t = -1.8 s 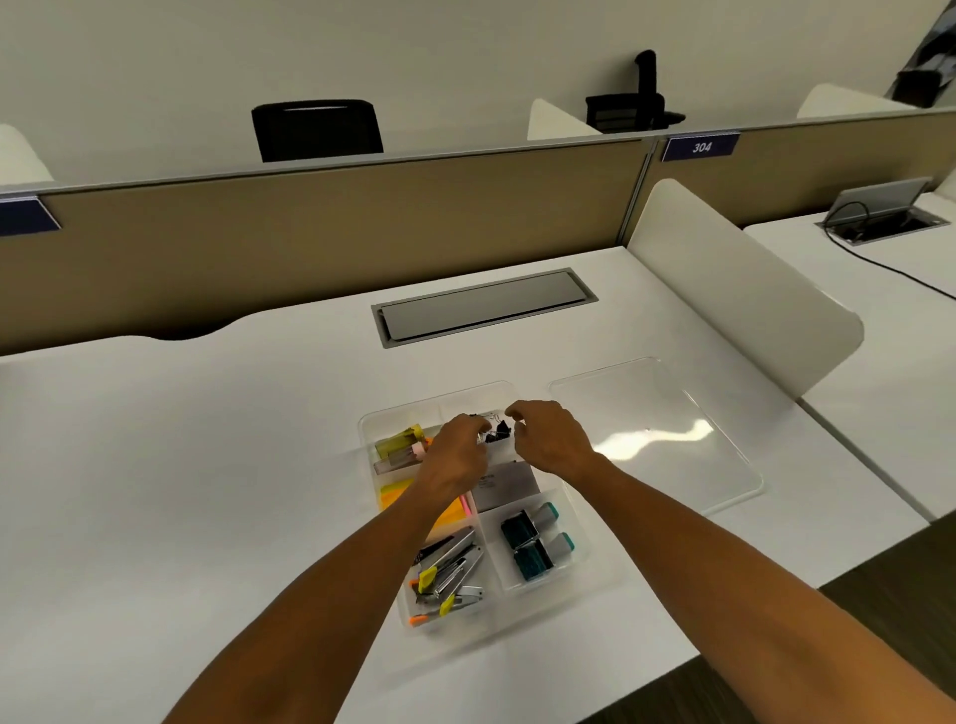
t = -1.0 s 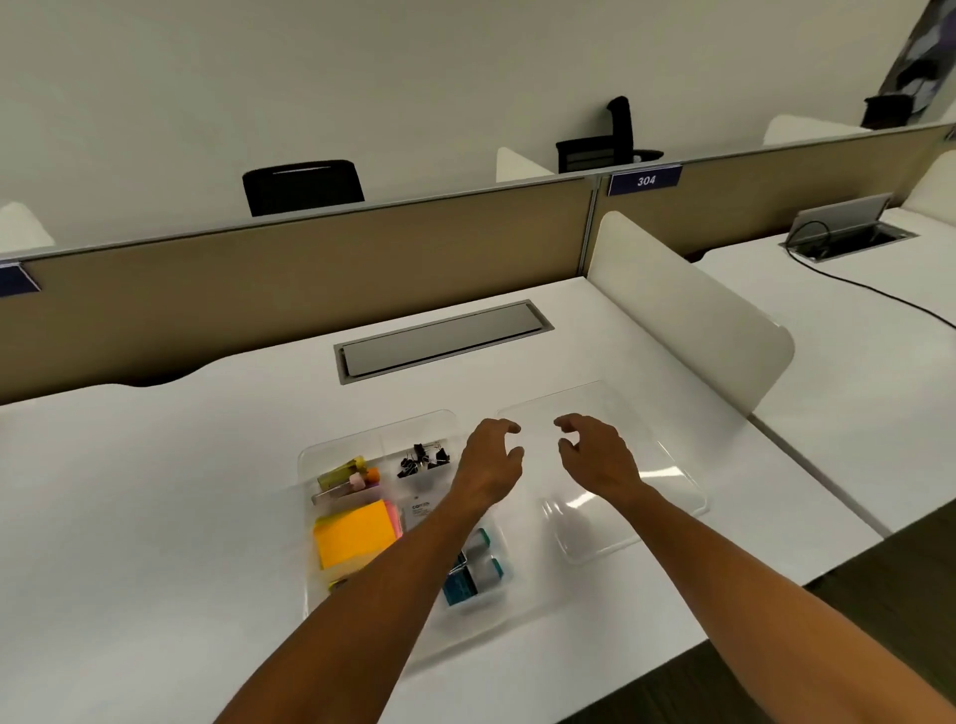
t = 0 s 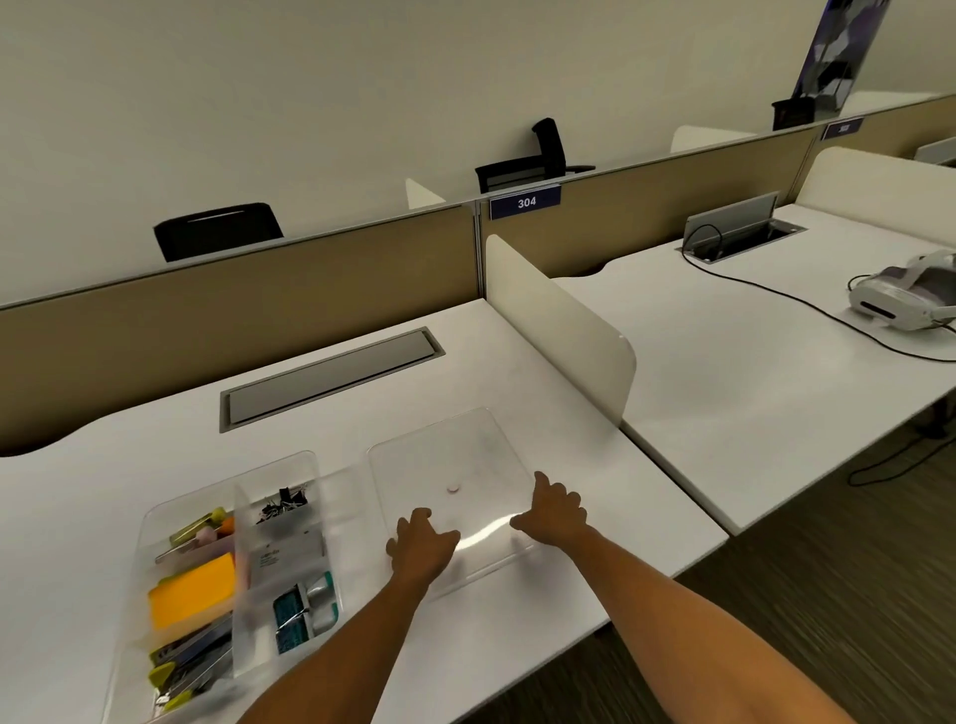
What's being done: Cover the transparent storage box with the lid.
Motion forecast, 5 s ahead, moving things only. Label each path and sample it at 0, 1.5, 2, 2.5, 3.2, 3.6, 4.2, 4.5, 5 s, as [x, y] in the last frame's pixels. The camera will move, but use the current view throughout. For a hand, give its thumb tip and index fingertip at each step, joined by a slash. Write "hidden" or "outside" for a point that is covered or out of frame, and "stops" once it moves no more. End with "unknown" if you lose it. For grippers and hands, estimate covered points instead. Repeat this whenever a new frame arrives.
transparent plastic lid: [454, 491] [310, 348] [191, 355] [227, 494] [251, 574] [248, 578] [251, 573] stops
left hand: [458, 534]/[429, 514] [278, 373]/[286, 360] [43, 407]/[42, 374] [91, 541]/[114, 521] [128, 620]/[130, 609] [123, 629]/[118, 615] [140, 618]/[133, 611] [142, 613]/[131, 609] [138, 607]/[125, 593]
right hand: [516, 521]/[540, 480] [262, 453]/[277, 392] [242, 359]/[282, 302] [271, 479]/[313, 427] [289, 571]/[337, 521] [297, 571]/[334, 520] [292, 551]/[330, 501] [287, 550]/[324, 502] [298, 546]/[328, 501]

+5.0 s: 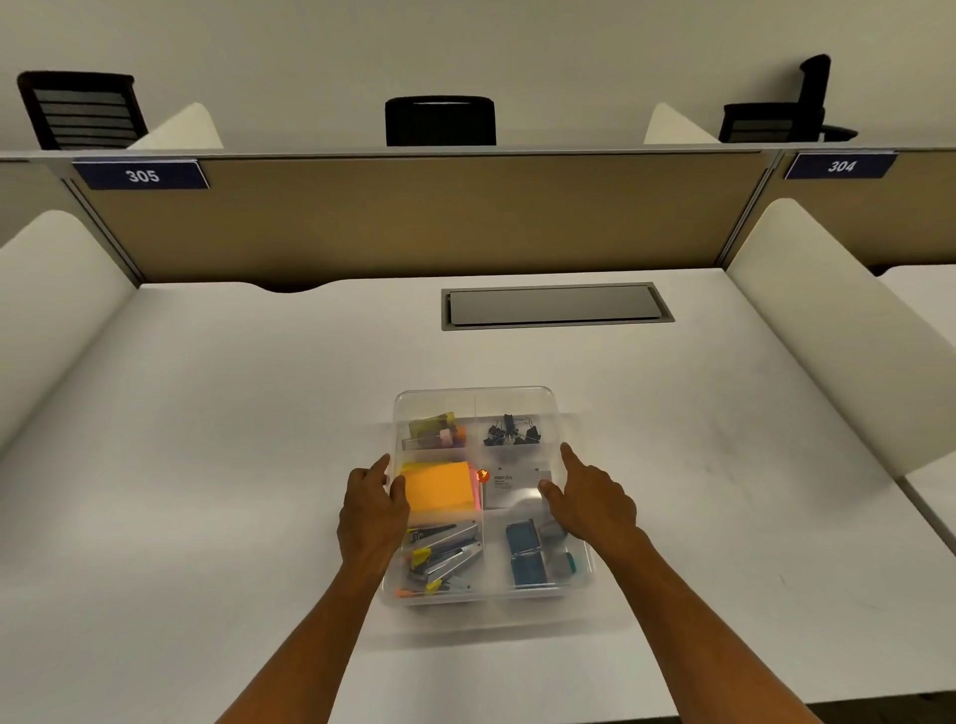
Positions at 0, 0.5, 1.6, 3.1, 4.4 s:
left hand: [398, 476]/[383, 457] [395, 568]/[387, 552] [393, 577]/[388, 562] [461, 440]/[421, 405] [411, 397]/[409, 401]
right hand: [540, 479]/[566, 443] [582, 559]/[586, 553] [579, 577]/[589, 562] [499, 441]/[538, 397] [534, 402]/[557, 388]

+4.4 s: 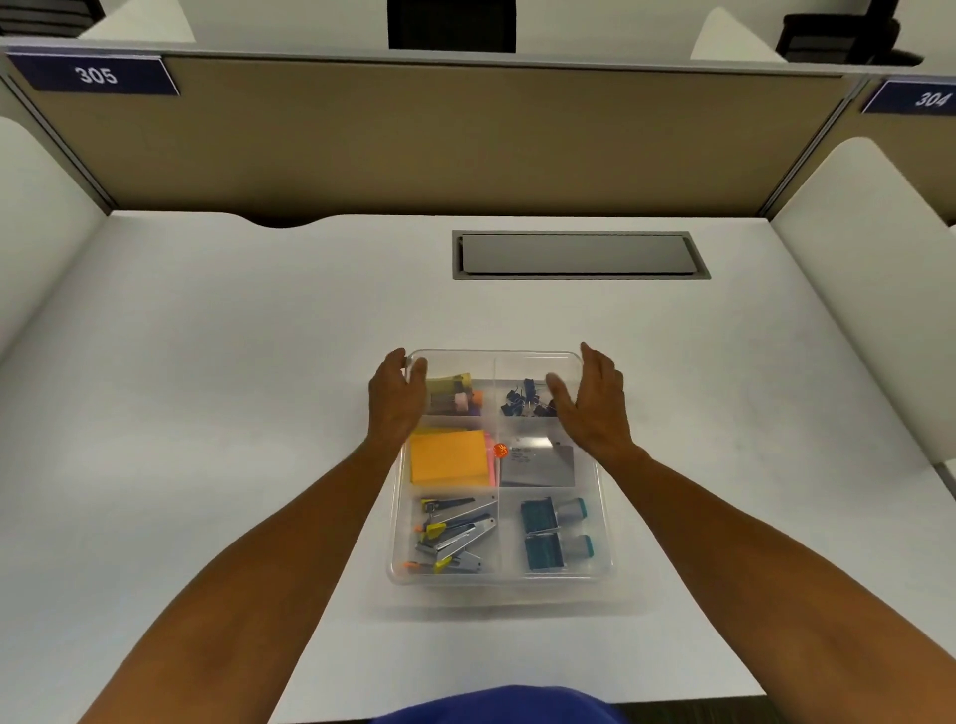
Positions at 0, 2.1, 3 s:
left hand: [420, 360]/[418, 363] [416, 348]/[422, 356] [409, 373]/[421, 383]
right hand: [557, 371]/[582, 354] [570, 355]/[561, 360] [580, 368]/[582, 392]

